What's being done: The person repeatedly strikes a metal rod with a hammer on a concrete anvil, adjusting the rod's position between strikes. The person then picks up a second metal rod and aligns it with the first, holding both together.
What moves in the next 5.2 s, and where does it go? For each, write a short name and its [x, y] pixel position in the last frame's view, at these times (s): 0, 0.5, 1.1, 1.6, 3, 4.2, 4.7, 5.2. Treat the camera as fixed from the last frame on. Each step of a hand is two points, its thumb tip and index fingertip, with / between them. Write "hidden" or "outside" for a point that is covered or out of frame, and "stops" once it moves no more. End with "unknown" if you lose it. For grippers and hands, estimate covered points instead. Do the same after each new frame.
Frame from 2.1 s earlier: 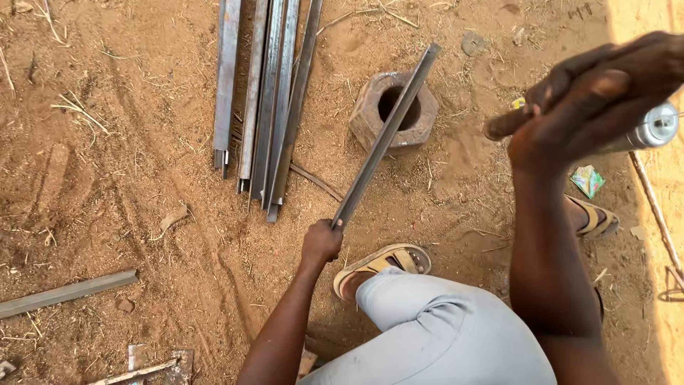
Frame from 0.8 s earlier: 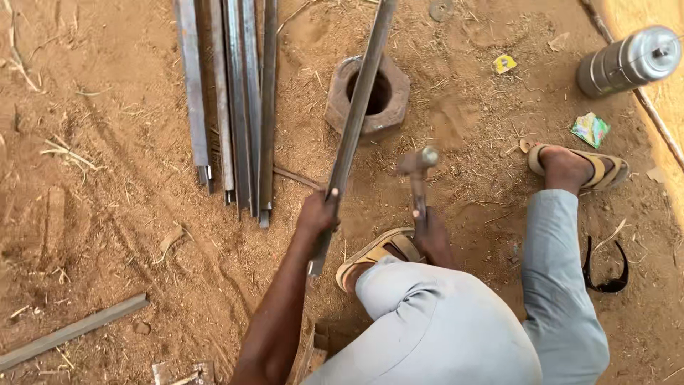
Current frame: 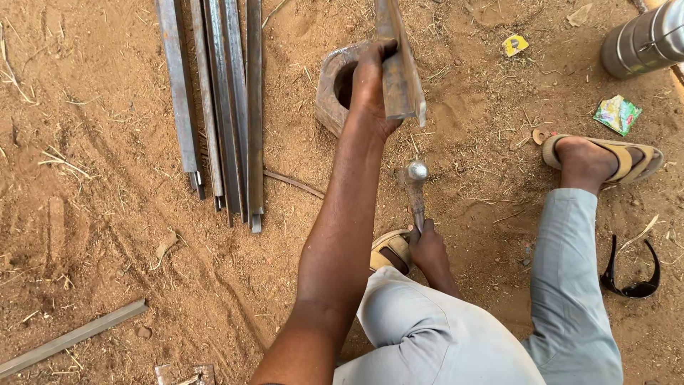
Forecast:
ball-peen hammer: [417, 201] [415, 203] [416, 202] [413, 203] [395, 116] outside [397, 70] [382, 94]
grey steel angle bar: [395, 43] [364, 98] [371, 115] [375, 113] [355, 120] [348, 105] [329, 150] [324, 187]
left hand: [390, 43]/[404, 48] [363, 132]/[366, 150] [363, 170]/[355, 171] [353, 176]/[342, 178] [339, 193]/[346, 214] [333, 174]/[336, 200] [317, 218]/[324, 242] [298, 257]/[311, 278]
right hand: [412, 228]/[422, 228] [411, 230]/[420, 230] [411, 223]/[417, 226] [407, 222]/[416, 221] [399, 126]/[399, 118] [460, 44]/[454, 25] [397, 89]/[396, 106] [375, 102]/[387, 88]

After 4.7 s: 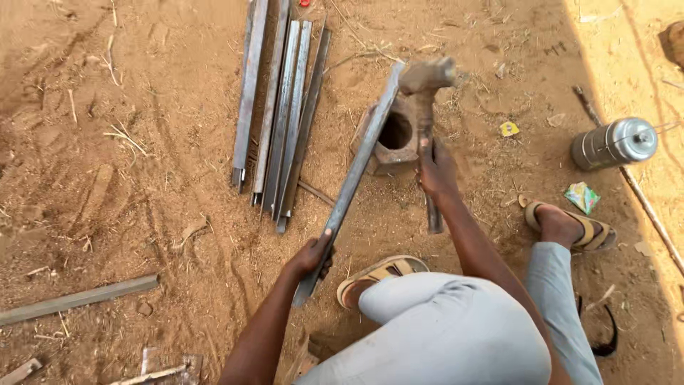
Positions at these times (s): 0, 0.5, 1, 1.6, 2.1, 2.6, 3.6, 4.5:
ball-peen hammer: [425, 126] [407, 143] [427, 220] [419, 222] [419, 225] [418, 233] [441, 116] [474, 72]
grey steel angle bar: [353, 180] [342, 210] [381, 150] [416, 79] [417, 83] [400, 123] [392, 144] [371, 170]
left hand: [331, 235]/[331, 259] [307, 267]/[313, 290] [366, 210]/[357, 226] [415, 99]/[420, 106] [419, 92]/[419, 99] [391, 171]/[378, 157] [372, 198]/[371, 206] [330, 247]/[327, 263]
right hand: [424, 138]/[418, 153] [402, 147]/[411, 140] [421, 227]/[422, 238] [414, 238]/[424, 242] [413, 239]/[422, 244] [409, 241]/[413, 251] [440, 133]/[435, 146] [452, 102]/[461, 85]

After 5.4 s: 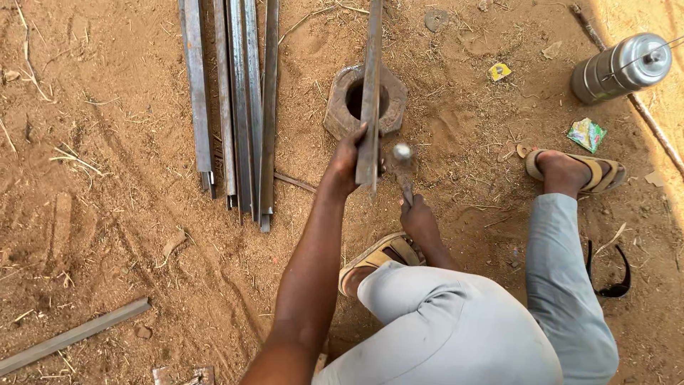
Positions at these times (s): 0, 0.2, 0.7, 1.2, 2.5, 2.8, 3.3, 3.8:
ball-peen hammer: [406, 187] [402, 184] [402, 186] [401, 188] [400, 195] [407, 163] [399, 119] [503, 52]
grey steel angle bar: [372, 75] [383, 62] [388, 50] [363, 105] [349, 122] [354, 125] [359, 106] [361, 113]
left hand: [365, 125]/[384, 136] [384, 88]/[395, 93] [387, 64]/[397, 70] [357, 157]/[368, 171] [350, 167]/[360, 186] [350, 160]/[355, 190] [357, 158]/[362, 184] [357, 150]/[362, 180]
right hand: [400, 197]/[412, 198] [399, 200]/[411, 200] [400, 202]/[409, 203] [399, 205]/[408, 206] [395, 206]/[397, 212] [406, 179]/[403, 187] [400, 131]/[396, 139] [491, 84]/[467, 60]

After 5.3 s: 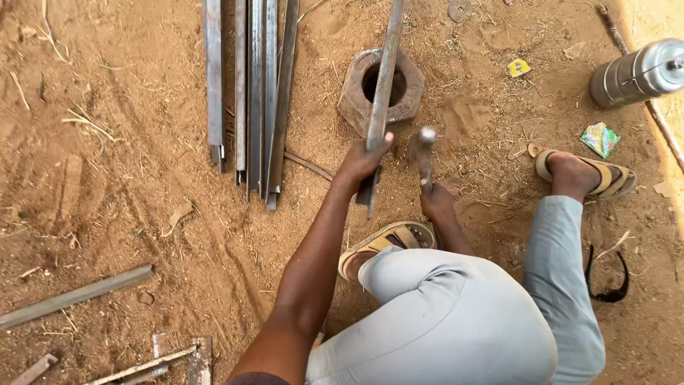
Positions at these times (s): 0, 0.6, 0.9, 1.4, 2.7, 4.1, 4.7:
ball-peen hammer: [425, 171] [418, 178] [418, 178] [421, 188] [411, 121] [416, 189] [421, 187]
grey steel angle bar: [383, 91] [406, 44] [404, 31] [379, 95] [374, 118] [402, 56] [360, 129]
left hand: [389, 138]/[381, 148] [404, 58]/[412, 61] [400, 46]/[413, 50] [373, 139]/[381, 143] [360, 171]/[364, 191] [401, 60]/[420, 68] [336, 200]/[341, 214]
right hand: [422, 173]/[426, 189] [409, 182]/[417, 193] [410, 184]/[416, 195] [414, 192]/[411, 209] [419, 117]/[414, 128] [409, 190]/[412, 205] [422, 197]/[414, 210]

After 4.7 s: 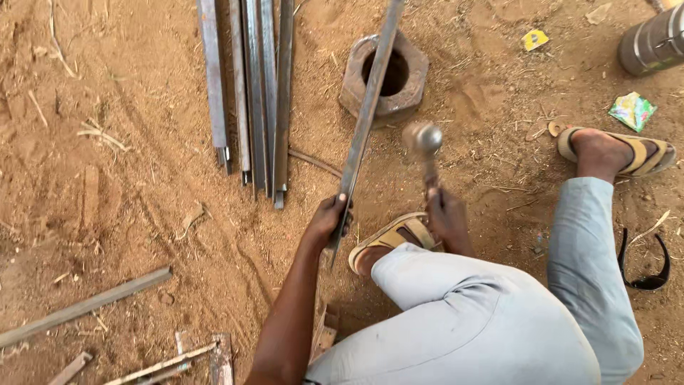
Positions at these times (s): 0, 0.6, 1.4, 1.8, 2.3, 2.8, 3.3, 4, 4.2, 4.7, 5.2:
ball-peen hammer: [431, 176] [426, 82] [443, 63] [460, 30] [453, 57] [420, 51] [425, 54] [412, 54] [416, 74] [451, 193] [446, 202]
grey steel angle bar: [364, 120] [355, 170] [357, 165] [356, 160] [346, 153] [344, 153] [343, 153] [334, 173] [335, 171] [356, 119] [414, 81]
left hand: [345, 194]/[351, 208] [330, 244]/[335, 262] [329, 243]/[333, 261] [304, 253]/[304, 257] [297, 256]/[296, 258] [295, 254]/[295, 253] [295, 255]/[293, 254] [311, 253]/[315, 274] [311, 252]/[316, 272] [337, 201]/[343, 218] [409, 122]/[412, 139]
right hand: [432, 187]/[425, 201] [423, 88]/[415, 109] [452, 63]/[439, 93] [454, 40]/[445, 61] [451, 62]/[441, 81] [418, 55]/[422, 76] [425, 55]/[416, 79] [414, 48]/[408, 74] [423, 75]/[412, 99] [446, 197]/[441, 211] [447, 210]/[440, 220]

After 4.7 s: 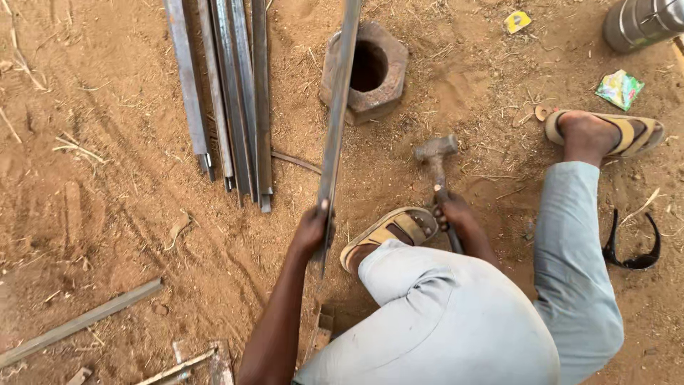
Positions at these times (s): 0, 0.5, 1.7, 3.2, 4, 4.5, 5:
ball-peen hammer: [440, 184] [435, 194] [438, 198] [484, 88] [453, 16] [440, 34] [443, 47]
grey steel angle bar: [337, 118] [391, 74] [421, 72] stops
dark steel angle bar: [262, 88] [262, 88] [260, 91] [338, 168] [349, 172] stops
left hand: [325, 201]/[333, 217] [393, 116]/[397, 132] [266, 137]/[251, 148] [302, 248]/[311, 269] [317, 251]/[320, 276] stops
right hand: [435, 189]/[431, 203] [437, 202]/[430, 212] [435, 201]/[434, 214] [473, 116]/[471, 121] [445, 28]/[446, 43] [436, 50]/[440, 61] [437, 59]/[447, 72]

